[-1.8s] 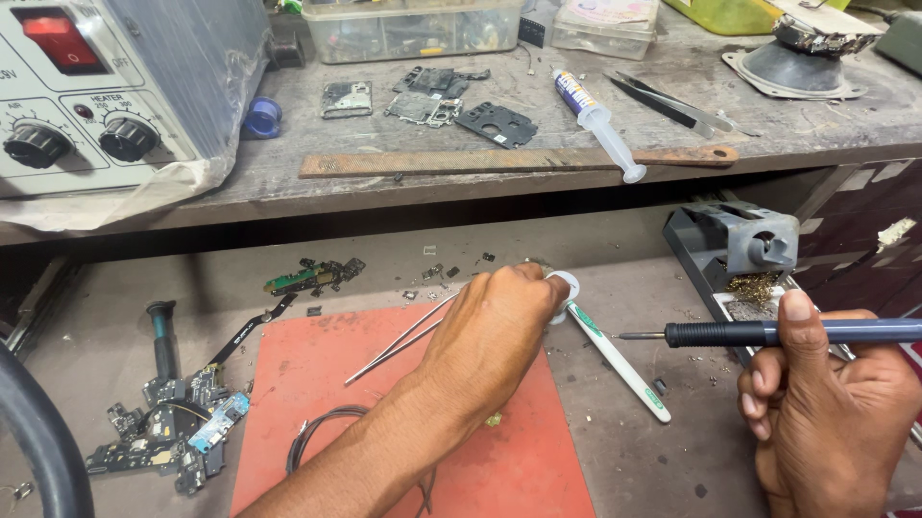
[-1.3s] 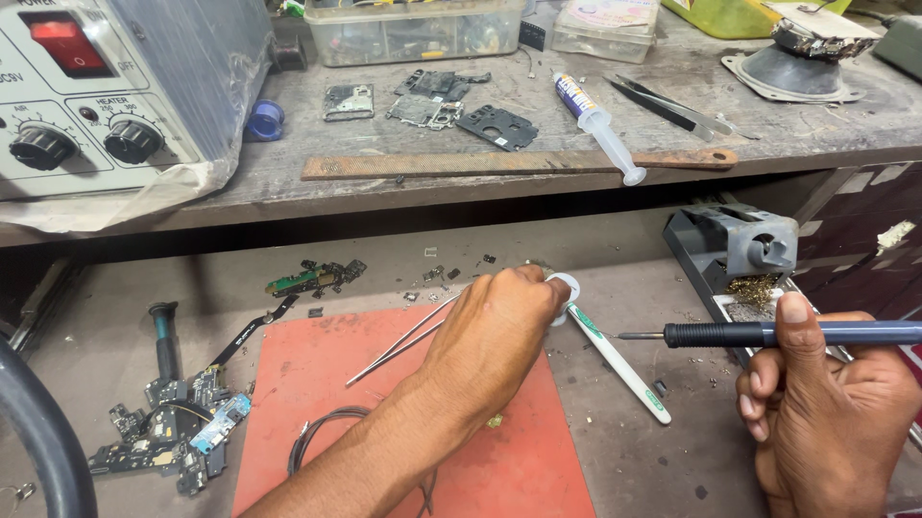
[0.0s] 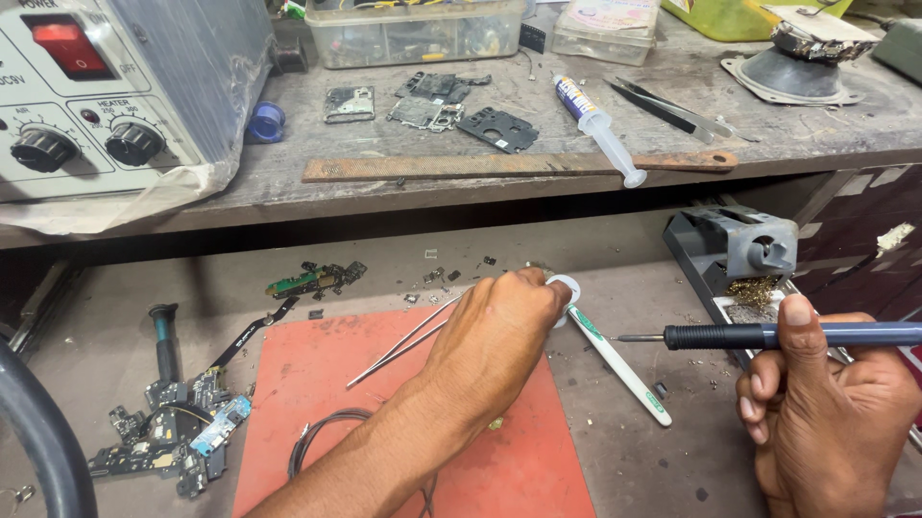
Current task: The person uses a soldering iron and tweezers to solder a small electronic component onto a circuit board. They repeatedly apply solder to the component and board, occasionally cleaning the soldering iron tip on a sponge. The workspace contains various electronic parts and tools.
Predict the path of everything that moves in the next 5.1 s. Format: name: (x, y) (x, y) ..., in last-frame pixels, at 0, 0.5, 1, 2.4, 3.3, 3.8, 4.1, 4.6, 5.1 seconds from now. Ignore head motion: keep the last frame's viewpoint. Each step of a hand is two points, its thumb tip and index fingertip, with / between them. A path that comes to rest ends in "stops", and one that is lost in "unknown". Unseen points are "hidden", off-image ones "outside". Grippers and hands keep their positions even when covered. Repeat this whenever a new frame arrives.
blue soldering iron with black grip: (785, 335) (789, 333) (786, 334) (783, 335) (795, 354) (793, 354) (791, 352) (761, 358) (703, 362)
short piece of solder wire: hidden hidden hidden hidden hidden hidden hidden (487, 363) (436, 389)
left hand: (543, 320)/(553, 312) (540, 319)/(549, 310) (534, 320)/(546, 313) (538, 321)/(549, 311) (539, 322)/(555, 310) (526, 314)/(544, 290) (539, 324)/(534, 306) (489, 375)/(496, 348) (418, 391)/(431, 369)
right hand: (795, 296)/(795, 336) (795, 295)/(794, 331) (789, 297)/(788, 329) (792, 296)/(793, 336) (825, 342)/(811, 352) (827, 345)/(808, 356) (823, 340)/(805, 359) (796, 346)/(778, 353) (733, 351)/(714, 356)

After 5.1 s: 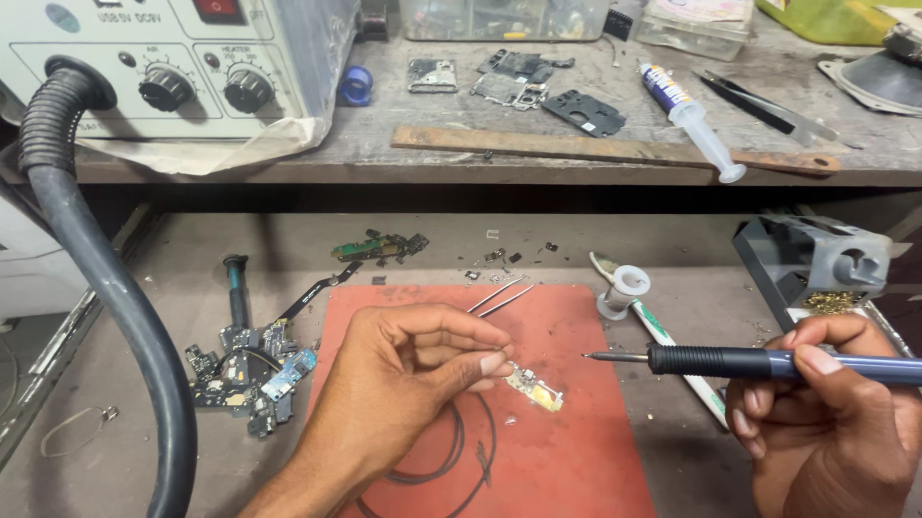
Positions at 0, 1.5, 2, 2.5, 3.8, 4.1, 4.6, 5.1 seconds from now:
blue soldering iron with black grip: (788, 366) (747, 377) (745, 378) (742, 380) (743, 381) (742, 381) (741, 381) (775, 380)
small white and yellow circuit board: (532, 387) (532, 387) (532, 387) (532, 387) (535, 391) (540, 386) (542, 380) (534, 360)
left hand: (492, 362)/(503, 343) (492, 350)/(498, 338) (496, 376)/(508, 326) (473, 395)/(504, 366) (475, 400)/(513, 362) (482, 406)/(517, 373) (494, 402)/(521, 367) (499, 359)/(501, 318)
right hand: (824, 357)/(800, 361) (773, 365)/(769, 374) (770, 369)/(770, 367) (764, 369)/(764, 370) (762, 370)/(758, 366) (761, 369)/(759, 367) (761, 369)/(756, 366) (809, 368)/(799, 380)

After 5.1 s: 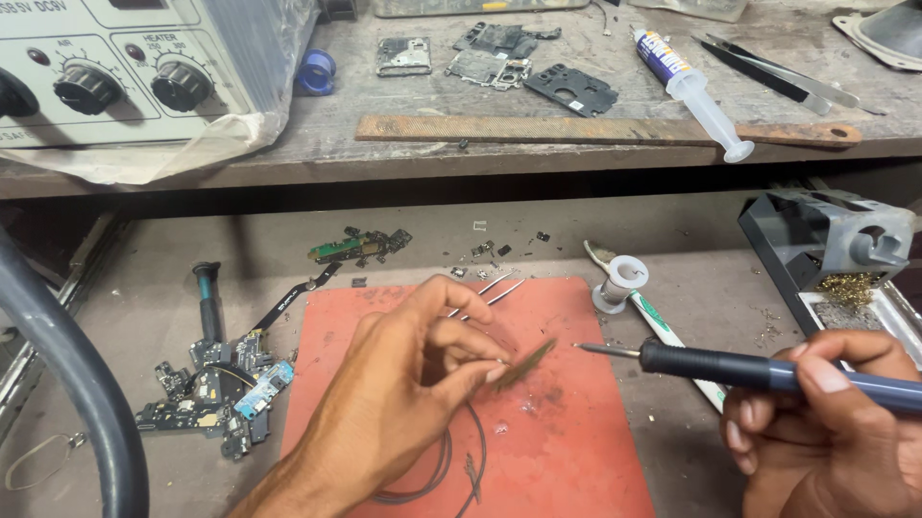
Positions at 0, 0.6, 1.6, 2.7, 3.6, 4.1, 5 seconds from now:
blue soldering iron with black grip: (788, 377) (786, 376) (781, 375) (785, 372) (768, 375) (755, 376) (750, 379)
small white and yellow circuit board: (524, 364) (515, 359) (516, 360) hidden (503, 364) (506, 372) (505, 374)
left hand: (484, 366)/(486, 321) (478, 369)/(487, 353) (516, 355)/(525, 300) (511, 378)/(513, 371) (491, 446)/(506, 431) (503, 406)/(500, 387) (489, 392)/(497, 369)
right hand: (826, 364)/(814, 377) (822, 364)/(808, 379) (817, 365)/(806, 377) (821, 363)/(807, 378) (796, 361)/(783, 362) (773, 360)/(769, 360) (773, 368)/(766, 362)

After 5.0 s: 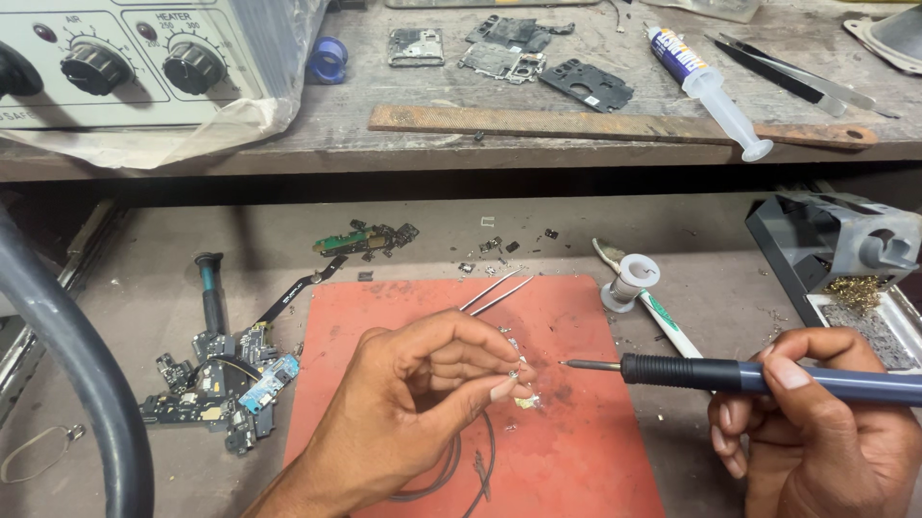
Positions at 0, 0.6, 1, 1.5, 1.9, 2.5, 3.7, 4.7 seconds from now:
blue soldering iron with black grip: (762, 378) (762, 376) (761, 377) (745, 377) (729, 371) (714, 375) (696, 375) (694, 391)
short piece of solder wire: (514, 374) (523, 370) (505, 358) (502, 358) (503, 364) (497, 358) (500, 365) (501, 366)
left hand: (502, 388)/(510, 364) (495, 383)/(513, 361) (486, 368)/(501, 345) (476, 370)/(501, 352) (488, 370)/(493, 339) stops
right hand: (786, 367)/(779, 362) (788, 361)/(784, 368) (785, 360)/(781, 367) (760, 359)/(754, 360) (735, 353)/(732, 354) (717, 359)/(712, 358) (693, 365)/(689, 364) (686, 390)/(678, 370)

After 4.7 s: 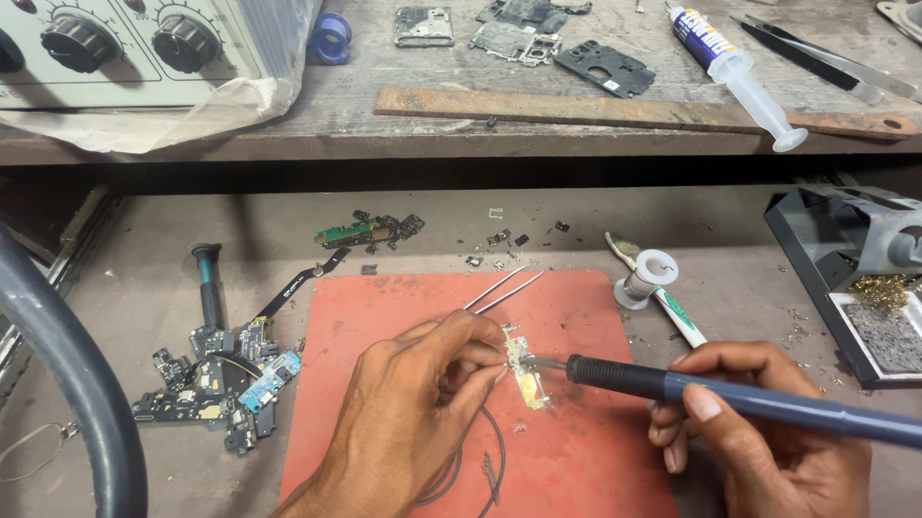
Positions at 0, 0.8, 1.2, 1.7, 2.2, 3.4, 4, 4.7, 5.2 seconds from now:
blue soldering iron with black grip: (709, 394) (708, 428) (710, 415) (696, 421) (693, 415) (700, 428) (710, 436) (724, 436) (723, 442)
left hand: (495, 372)/(494, 341) (496, 376)/(489, 345) (493, 377)/(483, 352) stops
right hand: (700, 393)/(691, 372) (687, 421)/(687, 390) (690, 415)/(691, 383) (665, 422)/(677, 389) (666, 422)/(667, 388) (657, 432)/(657, 394) (658, 429)/(659, 397) (667, 429)/(668, 398) (670, 441)/(670, 405)

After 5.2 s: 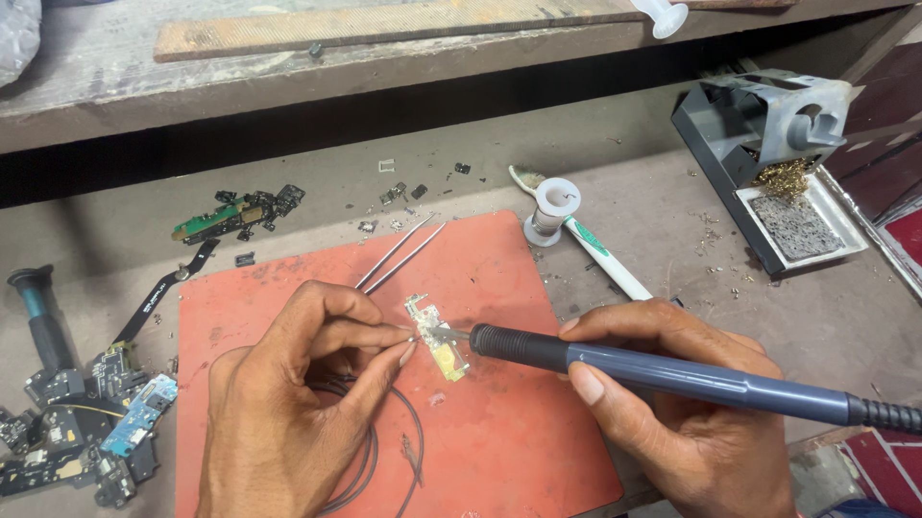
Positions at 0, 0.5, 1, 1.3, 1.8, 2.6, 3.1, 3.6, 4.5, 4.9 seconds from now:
blue soldering iron with black grip: (634, 368) (635, 368) (633, 369) (634, 370) (631, 375) (637, 377) stops
left hand: (399, 349)/(374, 323) (403, 351)/(375, 322) (397, 356)/(376, 332) (399, 359)/(375, 333) (400, 362)/(379, 335) (400, 365)/(372, 336) (400, 368)/(372, 338) (402, 370)/(374, 341) (398, 371)/(372, 346) (400, 371)/(375, 350)

